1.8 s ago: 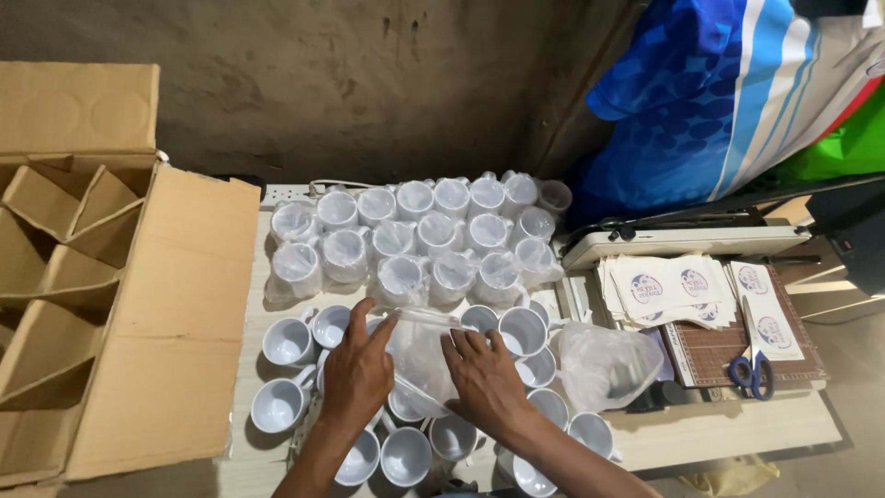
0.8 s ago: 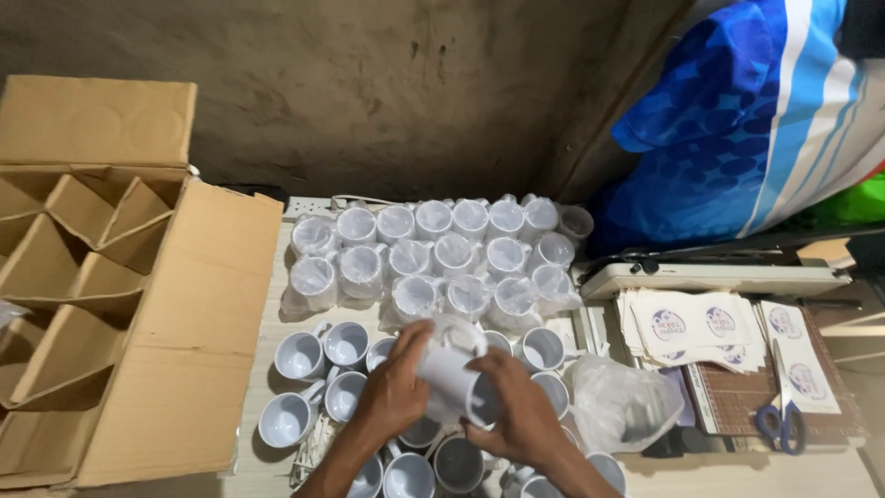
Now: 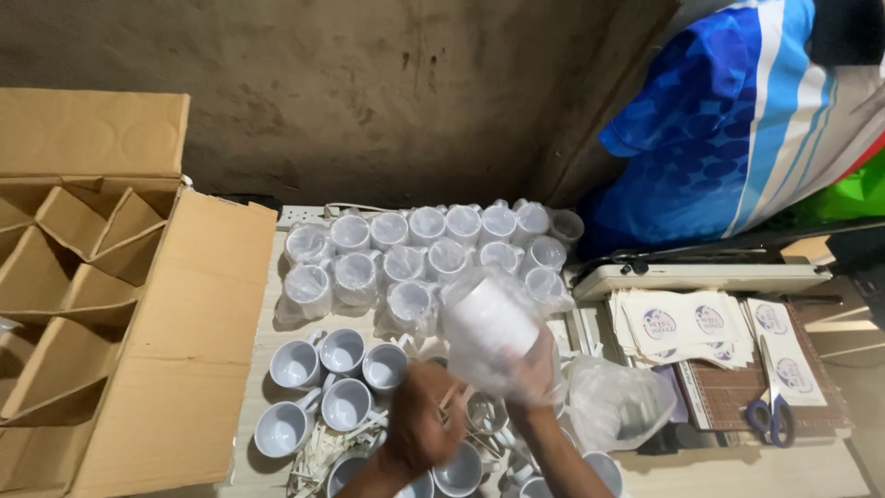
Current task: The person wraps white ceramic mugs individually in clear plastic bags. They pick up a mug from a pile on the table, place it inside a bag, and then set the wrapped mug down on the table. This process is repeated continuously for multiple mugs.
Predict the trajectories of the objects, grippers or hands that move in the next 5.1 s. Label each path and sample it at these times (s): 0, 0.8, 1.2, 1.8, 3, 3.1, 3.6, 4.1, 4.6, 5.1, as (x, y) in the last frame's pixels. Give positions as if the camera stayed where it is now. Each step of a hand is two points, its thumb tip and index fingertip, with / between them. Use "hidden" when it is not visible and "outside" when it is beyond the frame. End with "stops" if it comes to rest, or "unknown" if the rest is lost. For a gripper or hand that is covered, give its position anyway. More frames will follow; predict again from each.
white ceramic mug: (495, 322) (529, 307) (541, 301) (521, 309) (447, 402) (436, 396) (444, 397) (451, 407) (432, 385) (425, 412)
clear plastic bag: (494, 336) (519, 316) (529, 304) (539, 339) (472, 409) (466, 397) (437, 388) (444, 404) (426, 383) (418, 401)
left hand: (470, 412)/(470, 398) (446, 371)/(460, 370) (465, 398)/(446, 338) (506, 455)/(503, 444) (398, 360)/(444, 360) (392, 362)/(442, 359) (401, 366)/(444, 363) (420, 378)/(466, 384) (385, 369)/(428, 361) (399, 392)/(424, 379)
right hand: (496, 353)/(530, 317) (535, 334)/(545, 308) (514, 334)/(529, 318) (500, 349)/(570, 314) (475, 370)/(476, 321) (477, 347)/(465, 326) (455, 415)/(479, 340) (446, 387)/(457, 380) (432, 420)/(451, 348) (447, 399)/(435, 374)

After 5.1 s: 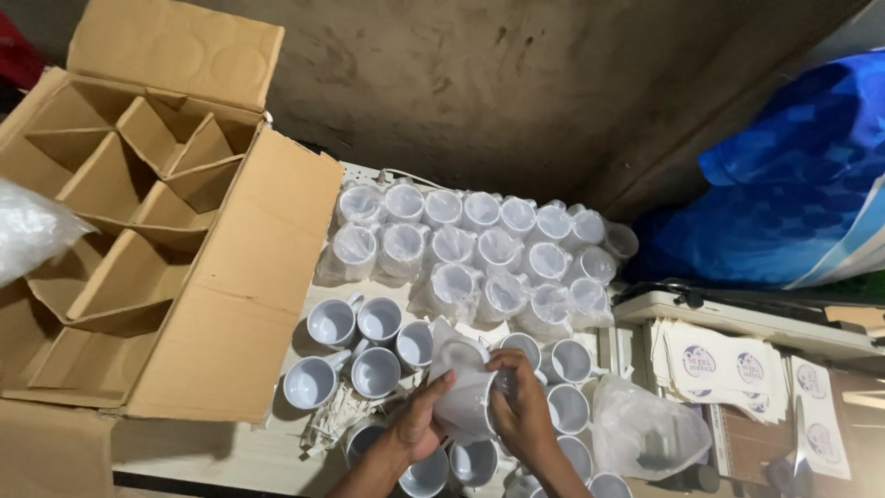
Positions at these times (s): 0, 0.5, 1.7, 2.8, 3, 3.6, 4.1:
white ceramic mug: (467, 400) (421, 329) (397, 268) (404, 287) stops
clear plastic bag: (462, 387) (415, 329) (393, 269) (404, 289) stops
clear plastic bag: hidden hidden hidden hidden hidden (636, 407) (660, 444)
left hand: (447, 375)/(466, 366) (365, 318)/(407, 327) (380, 334)/(365, 316) (408, 340)/(402, 320) (462, 374)/(461, 353) (625, 484)/(647, 440) (627, 473)/(631, 437)
right hand: (497, 393)/(491, 366) (422, 333)/(437, 297) (371, 270)/(402, 248) (509, 381)/(509, 371) (562, 418)/(560, 414) (625, 423)/(646, 395) (677, 452)/(686, 452)

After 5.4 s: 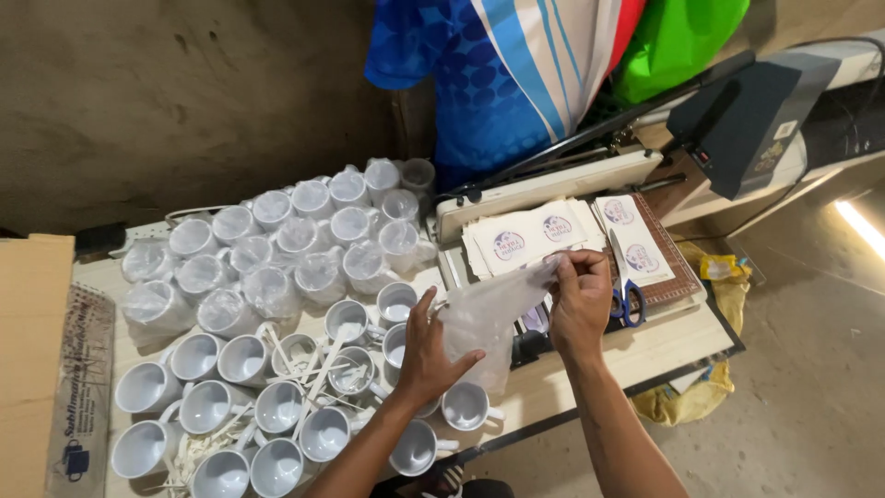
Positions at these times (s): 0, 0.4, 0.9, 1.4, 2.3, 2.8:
clear plastic bag: (487, 315) (423, 307) (261, 341) (203, 412) (170, 407) (168, 421)
left hand: (481, 355)/(446, 307) (362, 303)/(368, 304) (180, 362)/(174, 356) (166, 420)/(147, 401) (127, 447)/(121, 405) (129, 434)/(127, 409)
right hand: (565, 259)/(570, 258) (481, 242)/(487, 239) (314, 327)/(320, 324) (258, 407)/(244, 406) (185, 381)/(186, 362) (180, 386)/(184, 360)

